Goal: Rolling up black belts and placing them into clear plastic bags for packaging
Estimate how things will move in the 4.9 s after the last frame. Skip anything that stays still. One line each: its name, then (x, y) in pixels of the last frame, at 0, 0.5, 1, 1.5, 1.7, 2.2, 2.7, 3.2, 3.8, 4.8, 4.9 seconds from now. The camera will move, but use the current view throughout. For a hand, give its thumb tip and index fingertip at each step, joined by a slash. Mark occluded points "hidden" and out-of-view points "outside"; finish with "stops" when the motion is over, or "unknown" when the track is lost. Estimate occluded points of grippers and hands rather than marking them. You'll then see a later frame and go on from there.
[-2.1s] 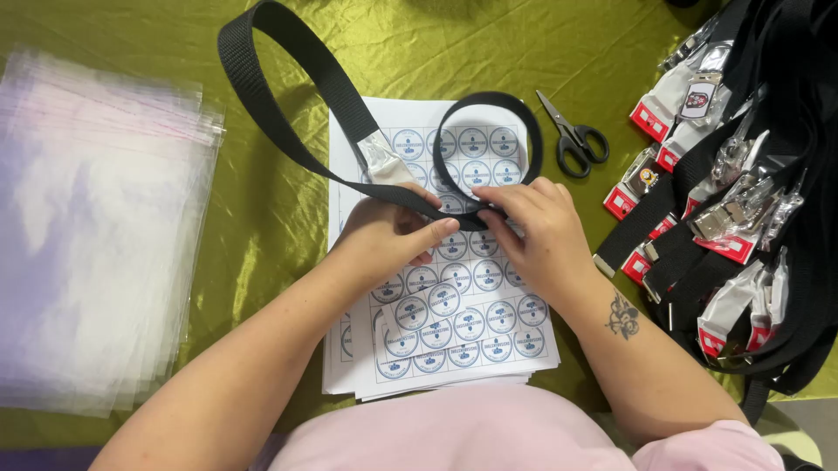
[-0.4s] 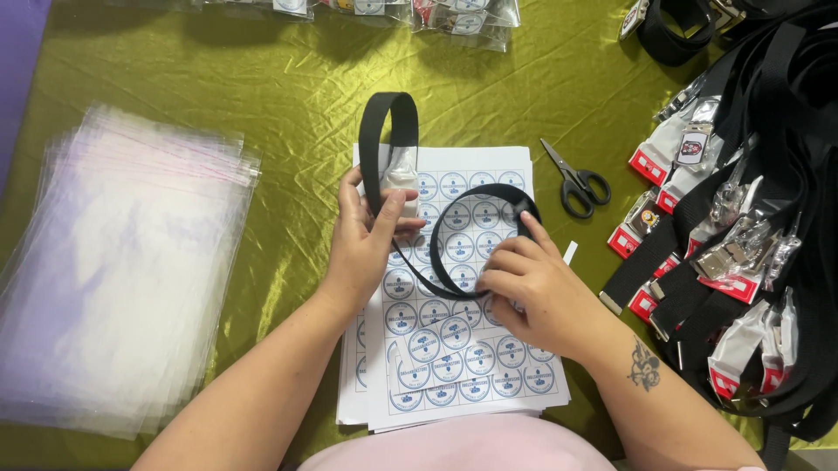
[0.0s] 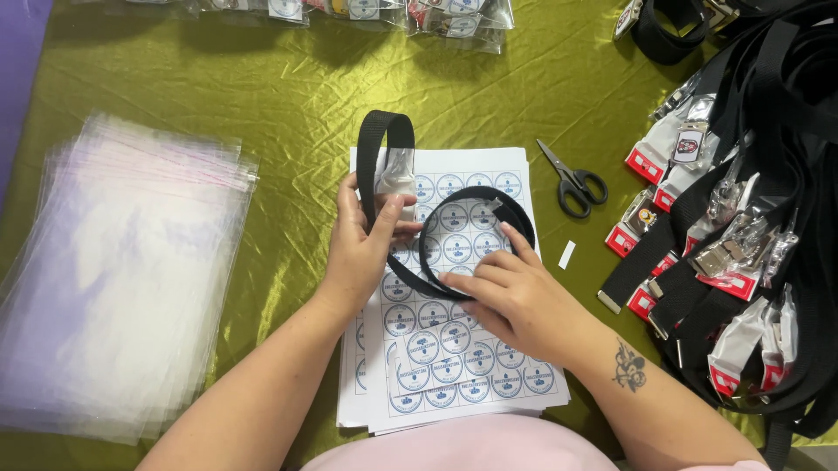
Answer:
black belt with yellow buckle and red tag: (441, 220) (452, 235) (448, 240) (448, 236) (450, 236) (444, 234) (475, 237) (458, 244) (451, 245) (443, 247) (444, 249)
left hand: (395, 199)/(373, 173) (381, 187)/(342, 144) (360, 207)/(362, 165) (368, 199)/(358, 178) (374, 203)/(369, 180) (356, 198)/(354, 163) (318, 180)/(316, 146) (356, 192)/(352, 159) (356, 191)/(352, 154) (385, 212)/(370, 167) (383, 210)/(359, 165)
right hand: (462, 301)/(446, 280) (502, 293)/(499, 299) (505, 293)/(501, 297) (473, 284)/(471, 258) (474, 296)/(455, 289) (460, 303)/(453, 295) (550, 276)/(541, 269) (532, 266)/(521, 275) (454, 308)/(459, 301) (506, 297)/(499, 293) (510, 293)/(501, 294)

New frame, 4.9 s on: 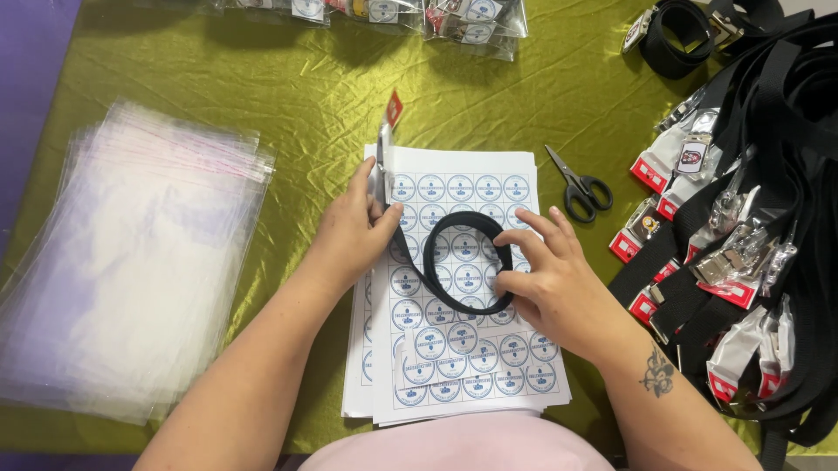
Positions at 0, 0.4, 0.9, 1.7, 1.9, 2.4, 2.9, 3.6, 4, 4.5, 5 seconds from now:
black belt with yellow buckle and red tag: (452, 246) (451, 249) (451, 247) (464, 253) (462, 252) (472, 249) (500, 251) (484, 228) (486, 230) (490, 227) (489, 223)
clear plastic bag: hidden hidden hidden hidden hidden hidden hidden hidden (180, 192) (182, 152) (348, 150)
left hand: (395, 206)/(372, 162) (404, 215)/(389, 165) (381, 198)/(380, 151) (447, 246)/(442, 199) (432, 241)/(420, 185) (441, 245)/(436, 194) (455, 256)/(462, 233) (358, 178)/(350, 149) (218, 220)/(147, 159) (191, 155)/(183, 157) (430, 238)/(423, 204)
right hand: (514, 292)/(506, 292) (471, 308)/(467, 265) (463, 307)/(462, 296) (506, 277)/(496, 282) (513, 263)/(490, 234) (516, 254)/(511, 231) (525, 234)/(525, 223) (481, 260)/(494, 232) (485, 259)/(494, 227) (479, 265)/(502, 215) (488, 257)/(508, 216)

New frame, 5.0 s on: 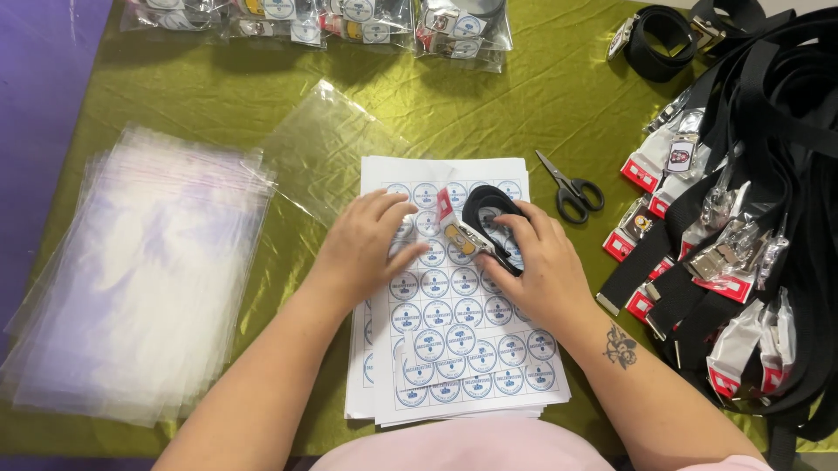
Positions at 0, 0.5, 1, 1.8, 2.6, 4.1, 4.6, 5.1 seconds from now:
black belt with yellow buckle and red tag: (481, 228) (485, 220) (486, 221) (483, 221) (471, 239) (480, 264) (474, 243) (467, 244)
clear plastic bag: (343, 164) (341, 160) (342, 162) (358, 151) (396, 160) (427, 164) (441, 155) (404, 163)
left hand: (423, 244)/(416, 211) (415, 244)/(412, 242) (394, 225)/(402, 216) (381, 218)/(394, 217) (411, 227)/(429, 204) (417, 231)/(440, 203) (432, 250)/(461, 221) (344, 200)/(394, 180)
right hand: (480, 260)/(498, 221) (497, 244)/(501, 210) (496, 244)/(498, 213) (497, 244)/(496, 221) (484, 259)/(486, 233) (494, 265)/(506, 213) (485, 259)/(516, 196) (482, 268)/(488, 229)

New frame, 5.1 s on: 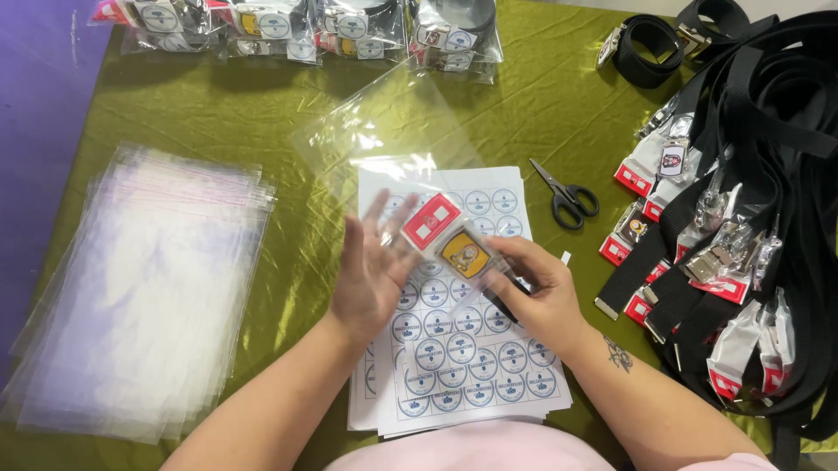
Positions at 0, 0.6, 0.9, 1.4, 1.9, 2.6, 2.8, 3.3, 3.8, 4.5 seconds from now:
black belt with yellow buckle and red tag: (463, 254) (455, 263) (449, 242) (441, 234) (446, 223) (447, 228) (436, 235) (451, 237) stops
clear plastic bag: (399, 177) (399, 202) (394, 184) (405, 189) (404, 197) (438, 227) (438, 235) (478, 263) (464, 249) (469, 251)
left hand: (341, 214)/(390, 193) (449, 255)/(449, 231) (421, 239)/(432, 219) (435, 239)/(436, 218) (449, 236)/(424, 207) (405, 222)/(443, 219) (389, 218)/(419, 196) (471, 277)/(484, 249) (401, 226)/(422, 199) (430, 255)/(432, 207)
right hand: (479, 277)/(484, 239) (451, 294)/(496, 227) (462, 297)/(510, 233) (468, 278)/(459, 270) (476, 277)/(473, 264) (477, 281)/(480, 267) (470, 289)/(465, 280) (454, 310)/(457, 277) (459, 292)/(453, 260) (469, 285)/(456, 272)

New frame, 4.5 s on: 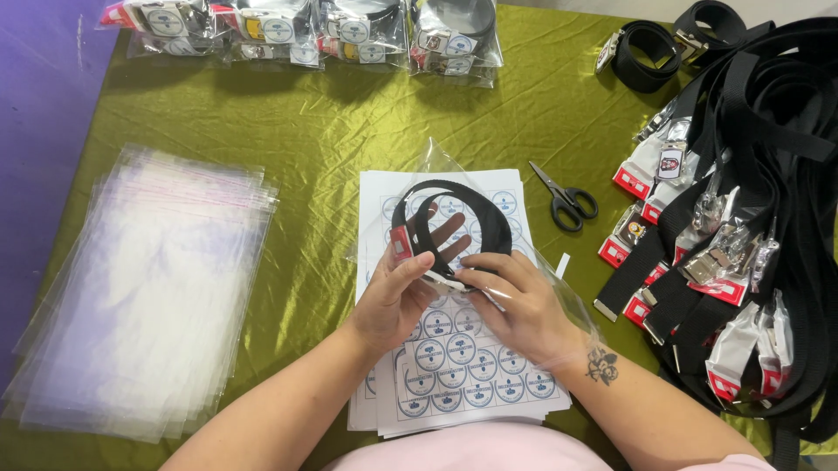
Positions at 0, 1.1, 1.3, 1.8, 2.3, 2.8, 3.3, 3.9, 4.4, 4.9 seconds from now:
black belt with yellow buckle and red tag: (450, 235) (436, 225) (439, 224) (417, 201) (404, 188) stops
clear plastic bag: (469, 253) (468, 241) (472, 237) (448, 213) (447, 194) stops
black-handled scissors: (564, 198) (564, 198) (564, 198) (564, 198) (561, 198) (604, 174) (535, 277) (540, 269) (480, 318) (473, 317)
small paper strip of blue round labels: (445, 352) (445, 352) (445, 352) (445, 352) (445, 352) (445, 352) (454, 337) (486, 294) (449, 250) (465, 270)
left hand: (431, 257)/(433, 209) (434, 278)/(407, 188) (426, 279)/(409, 191) (405, 258)/(415, 200) (472, 331)/(464, 303) (441, 374)/(446, 318) (442, 331)/(450, 325) (464, 293)/(467, 291) (437, 252)/(424, 260) (451, 269)/(438, 281)
right hand: (469, 286)/(456, 273) (479, 260)/(467, 243) (483, 259)/(480, 247) (504, 238)/(486, 220) (571, 217)/(581, 202) (612, 185)/(614, 177) (507, 303)/(515, 281) (508, 294)/(524, 283) (494, 348)/(484, 351) (484, 343)/(473, 341)

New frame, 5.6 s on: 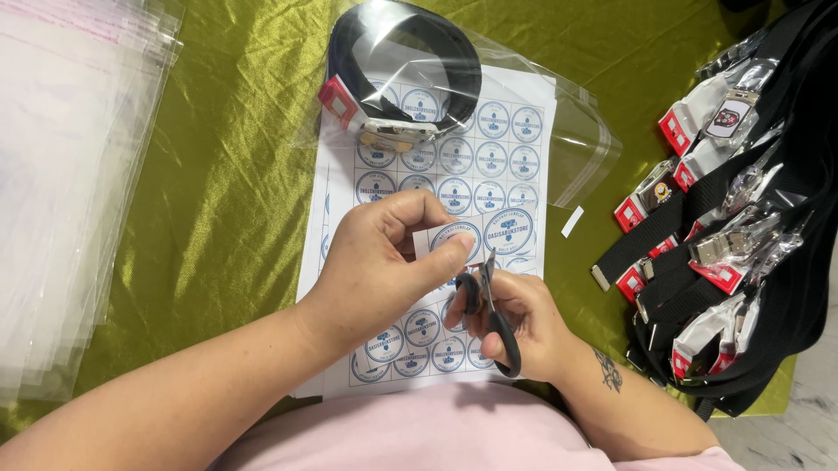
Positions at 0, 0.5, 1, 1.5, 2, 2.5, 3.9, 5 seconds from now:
black-handled scissors: (488, 310) (486, 308) (487, 307) (484, 296) (485, 292) (484, 297) (484, 294) (492, 293)
small paper strip of blue round labels: (481, 238) (481, 239) (482, 239) (478, 235) (479, 236) (473, 242) (476, 256) (517, 249)
left hand: (469, 238)/(438, 256) (470, 241)/(447, 258) (469, 240)/(447, 257) (469, 238)/(450, 250) (470, 240)/(452, 249) (455, 251)/(487, 243) (460, 267)/(509, 234) (466, 286)/(502, 223)
right hand: (491, 346)/(459, 313) (489, 344)/(459, 319) (489, 346)/(457, 320) (479, 335)/(462, 317) (473, 326)/(467, 321) (468, 331)/(476, 323) (464, 325)/(479, 321) (534, 250)/(529, 249)

